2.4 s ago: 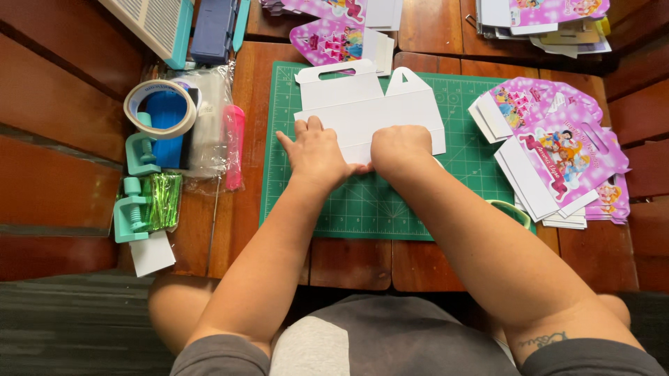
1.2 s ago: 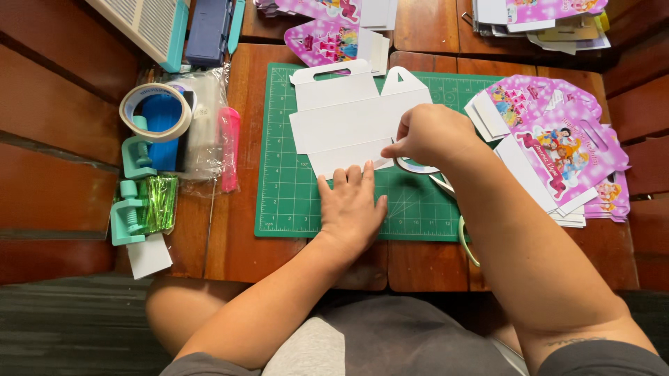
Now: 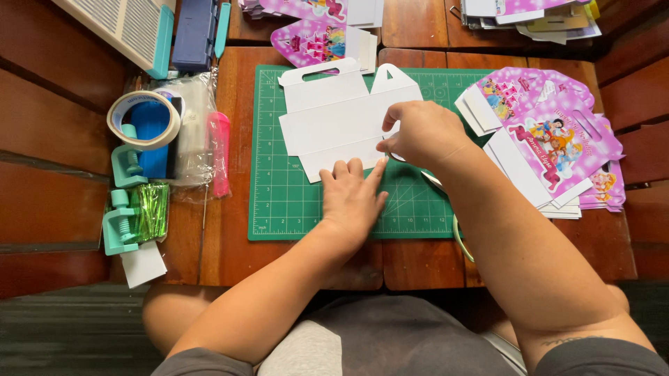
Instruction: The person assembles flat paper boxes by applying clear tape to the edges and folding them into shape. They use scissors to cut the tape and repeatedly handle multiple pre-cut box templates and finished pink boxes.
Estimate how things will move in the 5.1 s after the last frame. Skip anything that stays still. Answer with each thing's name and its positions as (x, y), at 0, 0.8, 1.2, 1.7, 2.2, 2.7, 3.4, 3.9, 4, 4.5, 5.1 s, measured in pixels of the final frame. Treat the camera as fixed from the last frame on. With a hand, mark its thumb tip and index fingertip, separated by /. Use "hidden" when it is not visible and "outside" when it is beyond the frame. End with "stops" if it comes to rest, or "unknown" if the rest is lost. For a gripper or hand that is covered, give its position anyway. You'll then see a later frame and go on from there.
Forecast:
thin white tape roll: (408, 153) (399, 119) (397, 119) (395, 121) (397, 123) (398, 123) (401, 123) (350, 87) (304, 69) (293, 95) (290, 95)
scissors with pale green handles: (456, 207) (456, 207) (463, 201) (456, 210) (419, 192) (416, 188) (414, 189) (450, 204) (451, 203) (449, 211) (449, 211)
left hand: (385, 194)/(382, 163) (391, 149)/(383, 144) (384, 144)/(380, 141) (379, 146)/(375, 135) (378, 145)/(374, 136) (379, 146)/(375, 135) (383, 147)/(378, 136) (345, 117)/(342, 109) (304, 103)/(302, 95) (294, 124)/(291, 116) (292, 123)/(289, 116)
right hand: (384, 144)/(389, 132) (423, 153)/(426, 117) (469, 238)/(473, 200) (454, 243)/(452, 204) (407, 216)/(419, 188) (404, 211)/(416, 184) (406, 212)/(413, 185) (447, 228)/(460, 201) (446, 218)/(457, 196) (327, 201)/(338, 167) (407, 126)/(429, 105)

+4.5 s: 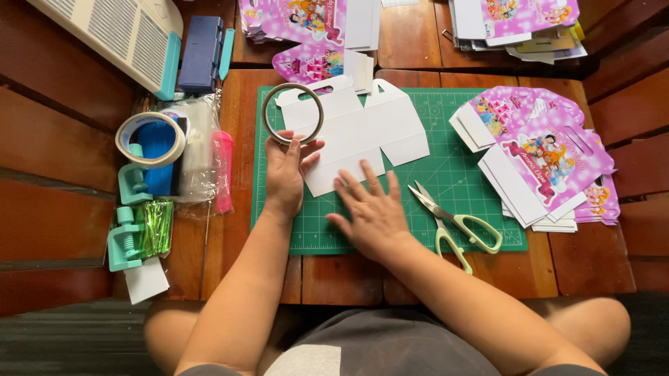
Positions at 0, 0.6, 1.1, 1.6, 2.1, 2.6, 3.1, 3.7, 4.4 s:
thin white tape roll: (293, 114) (290, 114) (311, 122) (272, 119) (221, 130) (235, 126) (325, 129) (379, 160) hidden
pink princess box template with white back: (348, 132) (351, 129) (352, 129) (366, 151) (402, 140) (345, 116) (345, 107) (345, 107) (350, 114)
left hand: (293, 141)/(290, 134) (292, 141)/(289, 134) (304, 147)/(301, 139) (271, 147)/(268, 138) (233, 160)/(232, 150) (244, 152)/(240, 146) (330, 152)/(344, 141) (370, 172)/(366, 171) (341, 170)/(343, 161)
right hand: (326, 216)/(337, 183) (403, 143)/(425, 122) (411, 127)/(419, 132) (457, 170)/(440, 153) (379, 36)/(376, 31) (322, 71)/(319, 41) (338, 154)/(334, 148) (377, 175)/(371, 166) (410, 185)/(413, 177)

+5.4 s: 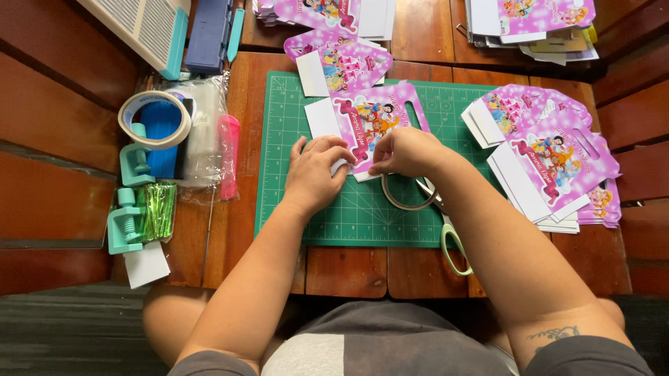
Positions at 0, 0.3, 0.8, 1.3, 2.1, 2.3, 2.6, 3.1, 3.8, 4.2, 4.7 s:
thin white tape roll: (409, 186) (408, 185) (408, 184) (408, 185) (425, 183) (431, 179) (442, 172) (443, 173) (437, 167) (434, 162) (435, 160)
left hand: (348, 169)/(352, 165) (348, 169)/(352, 165) (348, 169)/(352, 165) (357, 176)/(353, 164) (363, 178)/(354, 161) (363, 178)/(354, 161) (362, 178)/(354, 161) (362, 178)/(353, 161) (384, 205)/(374, 172) (401, 206)/(382, 166) (407, 204)/(389, 165)
right hand: (371, 173)/(376, 168) (372, 173)/(376, 169) (372, 173)/(376, 169) (371, 171)/(376, 168) (385, 166)/(396, 163) (387, 164)/(402, 158) (391, 161)/(401, 159) (392, 157)/(400, 161) (387, 161)/(406, 151) (409, 143)/(420, 136) (406, 143)/(417, 136)

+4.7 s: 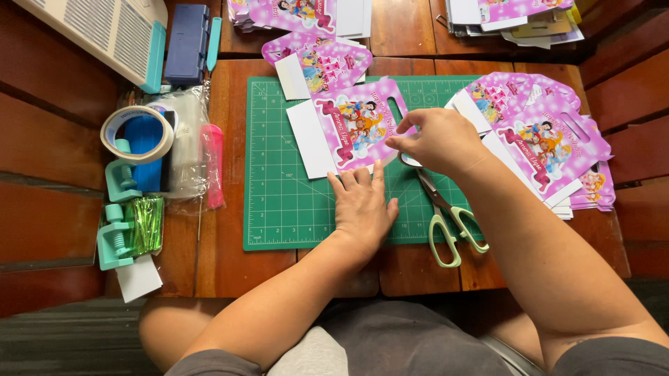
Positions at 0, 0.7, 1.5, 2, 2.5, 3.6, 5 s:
thin white tape roll: (418, 155) (405, 146) (391, 137) (393, 139) (393, 140) (394, 138) (302, 101)
scissors with pale green handles: (439, 204) (439, 204) (443, 206) (413, 208) (403, 194) (402, 194) (445, 206)
left hand: (395, 201)/(375, 162) (376, 162)/(373, 136) (375, 160)/(367, 154) (379, 161)/(369, 149) (378, 161)/(370, 151) (377, 157)/(367, 149) (291, 123)/(293, 118)
right hand: (387, 140)/(398, 132) (366, 143)/(367, 143) (447, 258)/(454, 214) (402, 243)/(420, 209) (398, 224)/(410, 195) (401, 225)/(410, 195) (404, 164)/(409, 148)

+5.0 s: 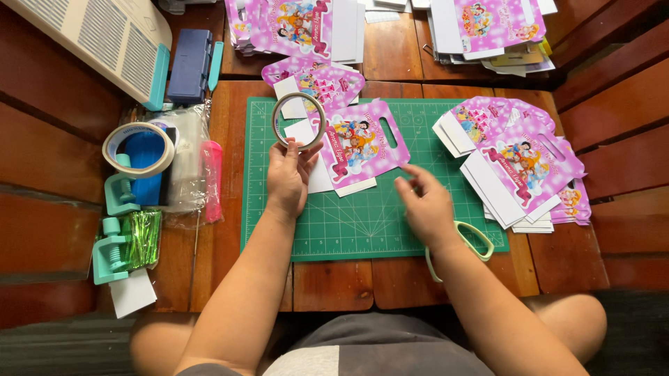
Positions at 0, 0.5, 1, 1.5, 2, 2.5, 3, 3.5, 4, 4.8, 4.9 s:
thin white tape roll: (299, 121) (250, 118) (256, 119) (239, 116) (249, 117) (253, 116) (258, 116) (255, 118) (221, 126) (330, 131) (339, 142)
pink princess box template with white back: (343, 122) (328, 126) (325, 125) (327, 107) outside (305, 31) (301, 43) stops
pink princess box template with white back: (508, 157) (508, 157) (508, 157) (508, 157) (508, 157) (508, 157) (519, 153) (516, 160) (382, 87) (341, 139) (341, 139)
left hand: (289, 142)/(290, 137) (250, 142)/(256, 137) (255, 142)/(262, 136) (236, 143)/(238, 134) (245, 143)/(247, 136) (247, 141)/(245, 135) (250, 140)/(248, 134) (250, 142)/(248, 136) (225, 157)/(217, 150) (328, 149)/(342, 151) (341, 157)/(364, 157)
right hand: (396, 181)/(400, 166) (337, 104)/(329, 82) (282, 88)/(267, 94) (298, 61)/(305, 71) (399, 0)/outside (339, 80)/(362, 64) (444, 137)/(468, 120) (479, 129)/(485, 123) (452, 113)/(476, 105) (345, 163)/(344, 141) (346, 165)/(340, 156)

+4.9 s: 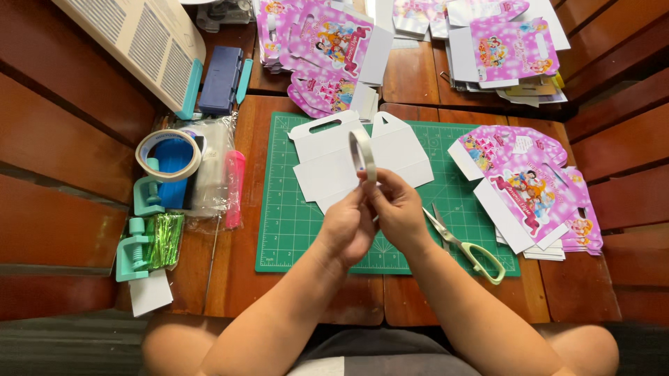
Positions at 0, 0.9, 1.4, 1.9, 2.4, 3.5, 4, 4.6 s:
thin white tape roll: (362, 159) (399, 175) (416, 242) (384, 223) (383, 225) (384, 224) (407, 209) (432, 193)
left hand: (363, 173)/(384, 175) (371, 186)/(367, 188) (328, 204)/(328, 199) (330, 209)/(330, 207) (333, 217)/(331, 209) (334, 226)/(330, 210) stops
right hand: (366, 181)/(361, 172) (390, 184)/(392, 172) (386, 235)/(391, 236) (345, 215)/(350, 209) (347, 214)/(350, 210) (348, 207)/(355, 209) (387, 197)/(390, 200) (388, 190)/(393, 199)

